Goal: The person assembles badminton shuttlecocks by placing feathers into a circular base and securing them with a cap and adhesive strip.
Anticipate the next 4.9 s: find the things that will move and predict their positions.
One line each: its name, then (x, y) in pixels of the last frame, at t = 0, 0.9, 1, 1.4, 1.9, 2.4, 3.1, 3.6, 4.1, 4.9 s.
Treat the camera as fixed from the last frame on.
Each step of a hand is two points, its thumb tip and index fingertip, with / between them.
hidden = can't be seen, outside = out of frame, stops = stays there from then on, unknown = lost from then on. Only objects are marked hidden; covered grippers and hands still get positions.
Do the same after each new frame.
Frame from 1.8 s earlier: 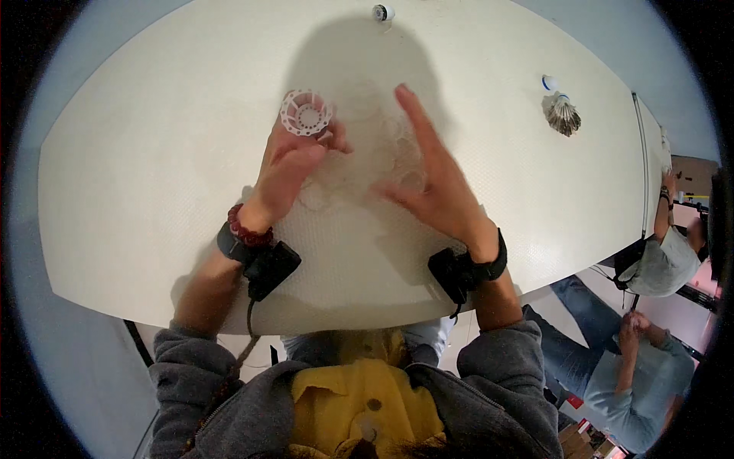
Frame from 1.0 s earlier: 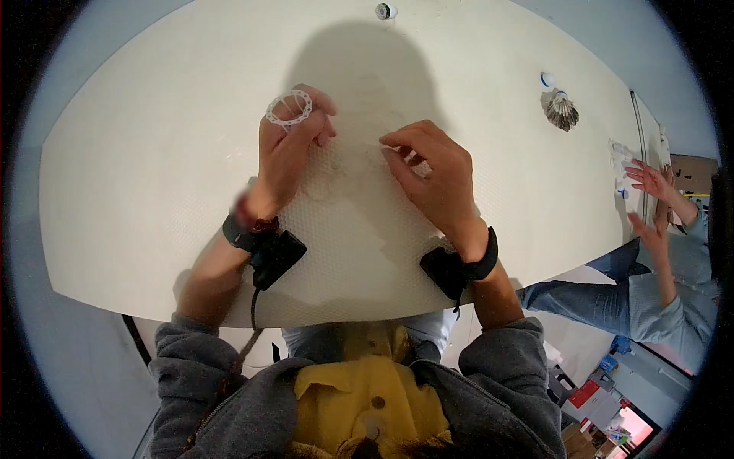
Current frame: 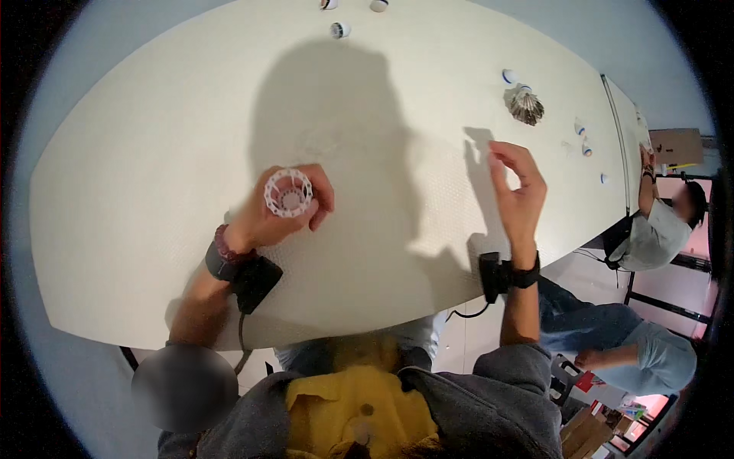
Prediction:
white plastic shuttlecock frame with cork base: (288, 193) (280, 187) (280, 183) (273, 160) (278, 151) (272, 143) (267, 164) (274, 195) (277, 226) (312, 188)
thin white plastic ring: hidden hidden hidden (581, 149) (434, 120) (410, 136) (367, 167) (340, 218) (343, 248) hidden
left hand: (315, 207)/(322, 204) (310, 181)/(312, 185) (313, 176)/(310, 183) (302, 152)/(299, 163) (300, 149)/(290, 156) (293, 140)/(289, 134) (311, 170)/(312, 169) (316, 224)/(316, 218) (315, 265)/(316, 253) (317, 179)/(323, 162)
right hand: (495, 162)/(496, 146) (560, 151)/(571, 146) (564, 152)/(569, 150) (569, 147)/(573, 147) (449, 141)/(453, 122) (338, 141)/(335, 131) (375, 154)/(369, 163) (359, 207)/(361, 214) (372, 251)/(382, 245) (370, 169)/(381, 169)

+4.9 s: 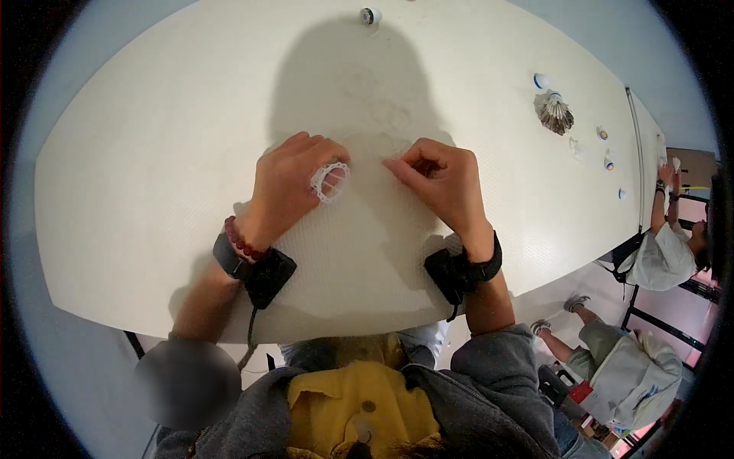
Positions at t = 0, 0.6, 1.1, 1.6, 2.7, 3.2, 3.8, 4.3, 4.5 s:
white plastic shuttlecock frame with cork base: (329, 182) (301, 176) (298, 167) (296, 156) (289, 183) (275, 150) (303, 161) (302, 158) (313, 162)
gray feathered shuttlecock with blue band: (554, 112) (554, 112) (473, 146) (374, 185) (369, 181) (352, 191) (344, 205) stops
left hand: (335, 173)/(343, 156) (330, 155)/(336, 143) (344, 166)/(350, 139) (338, 165)/(353, 157) (346, 173)/(352, 138) (324, 145)/(342, 147) (345, 183)/(349, 163) (334, 173)/(335, 168) (339, 174)/(336, 165)
right hand: (393, 168)/(404, 168) (559, 121)/(575, 109) (497, 141)/(495, 124) (414, 172)/(405, 149) (392, 172)/(398, 161) (377, 169)/(393, 178) (362, 189)/(378, 184) (368, 174)/(374, 174) (371, 176)/(378, 174)

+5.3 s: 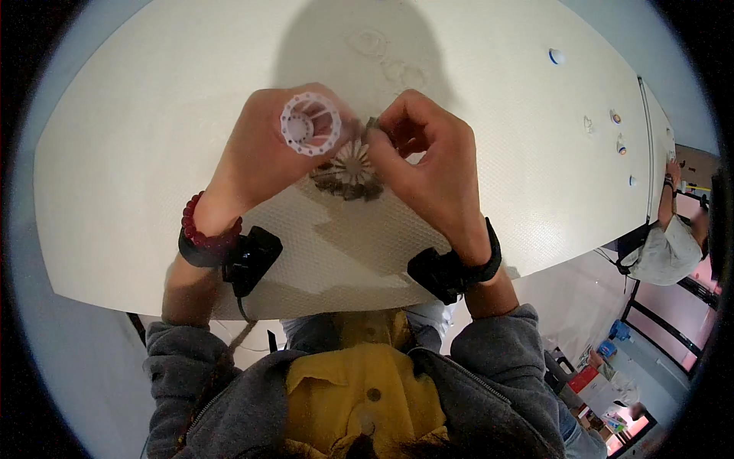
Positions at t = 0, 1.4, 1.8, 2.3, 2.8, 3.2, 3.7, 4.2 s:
white plastic shuttlecock frame with cork base: (310, 124) (315, 124) (313, 125) (308, 195) (310, 195) (317, 214) stops
gray feathered shuttlecock with blue band: (351, 164) (352, 165) (351, 165) (372, 114) (370, 118) (367, 114) (367, 123) (366, 128)
left hand: (344, 137)/(339, 132) (344, 140)/(338, 131) (342, 139)/(329, 133) (352, 157)/(353, 133) (352, 168)/(362, 131) (342, 174)/(364, 150) (346, 183)/(366, 158) (350, 188)/(365, 156)
right hand: (377, 135)/(385, 138) (373, 136)/(383, 131) (375, 139)/(380, 132) (376, 160)/(385, 144) (381, 178)/(380, 170) (372, 165)/(369, 137) (368, 170)/(378, 151) (366, 190)/(381, 156)

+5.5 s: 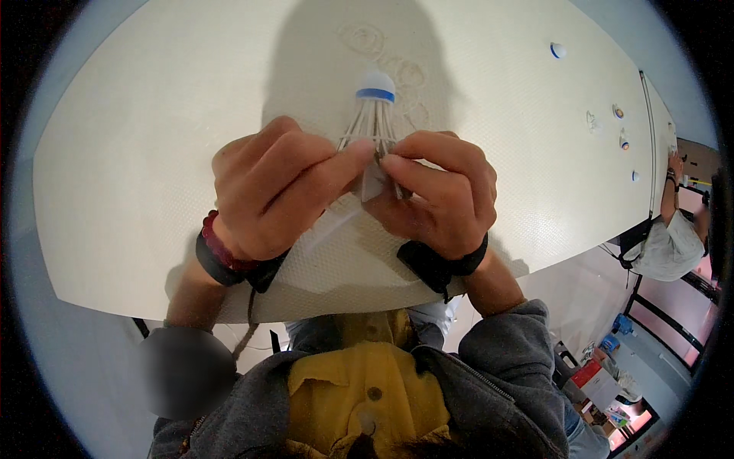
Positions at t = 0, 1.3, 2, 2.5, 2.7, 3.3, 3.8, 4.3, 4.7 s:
white plastic shuttlecock frame with cork base: (321, 224) (288, 144) (297, 114) (263, 91) (291, 105) (295, 111) hidden hidden hidden
gray feathered shuttlecock with blue band: (370, 129) (354, 136) (355, 157) (375, 116) (371, 120) (394, 111) (362, 116) (349, 97) (351, 98)
left hand: (346, 173)/(365, 145) (338, 131)/(329, 115) (341, 120)/(322, 128) (304, 88)/(332, 85) (327, 112)/(340, 99) (319, 111)/(322, 50) (350, 137)/(340, 90) (326, 119)/(325, 76) (331, 122)/(329, 79)
right hand: (363, 183)/(387, 163) (384, 134)/(392, 107) (359, 133)/(362, 116) (395, 93)/(396, 105) (394, 93)/(396, 106) (418, 81)/(408, 83) (400, 89)/(391, 78) (390, 113)/(397, 105) (390, 113)/(396, 108)

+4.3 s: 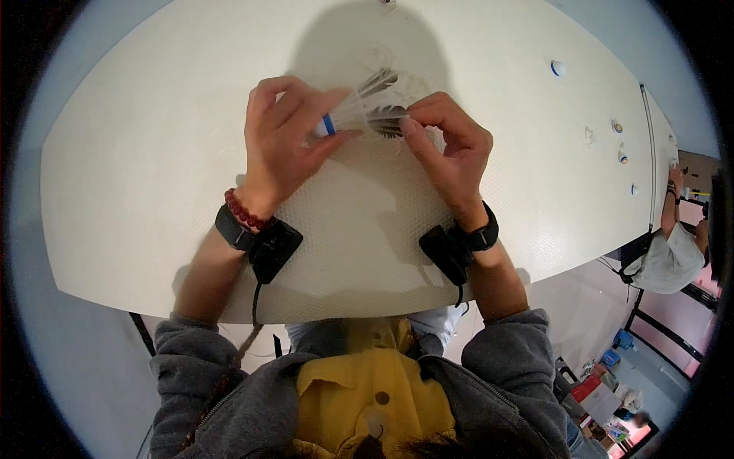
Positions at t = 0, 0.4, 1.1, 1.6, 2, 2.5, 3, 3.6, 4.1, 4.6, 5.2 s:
gray feathered shuttlecock with blue band: (361, 112) (363, 113) (363, 113) (369, 120) (370, 122) (377, 118) (375, 117) (369, 108) stops
left hand: (339, 132)/(340, 92) (343, 135)/(344, 95) (334, 134)/(345, 95) (337, 141)/(353, 101) (333, 140)/(354, 101) (349, 140)/(359, 102) (347, 137)/(358, 99) stops
right hand: (399, 129)/(405, 122) (398, 129)/(404, 124) (391, 135)/(399, 119) (391, 133)/(398, 128) (408, 126)/(410, 127) (395, 134)/(405, 123) (406, 122)/(409, 116) (415, 111)/(425, 94) (414, 114)/(415, 113) stops

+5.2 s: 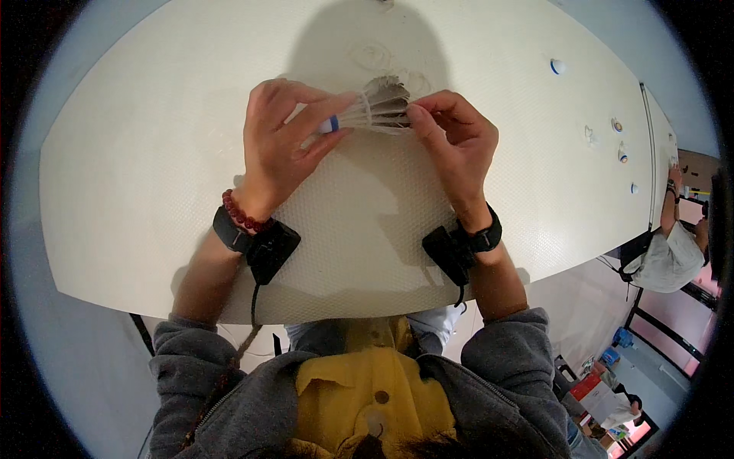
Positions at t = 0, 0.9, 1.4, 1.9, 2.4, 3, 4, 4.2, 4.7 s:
left hand: (339, 134)/(351, 98) (338, 136)/(352, 101) (336, 132)/(355, 106) (337, 132)/(363, 115) (345, 138)/(365, 117) (341, 134)/(353, 124) (346, 141)/(350, 108) stops
right hand: (410, 112)/(412, 109) (415, 113)/(410, 119) (418, 106)/(412, 109) (409, 109)/(409, 102) (417, 106)/(417, 92) (427, 104)/(416, 92) (424, 111)/(426, 94) (413, 117)/(419, 80) (411, 113)/(414, 85)

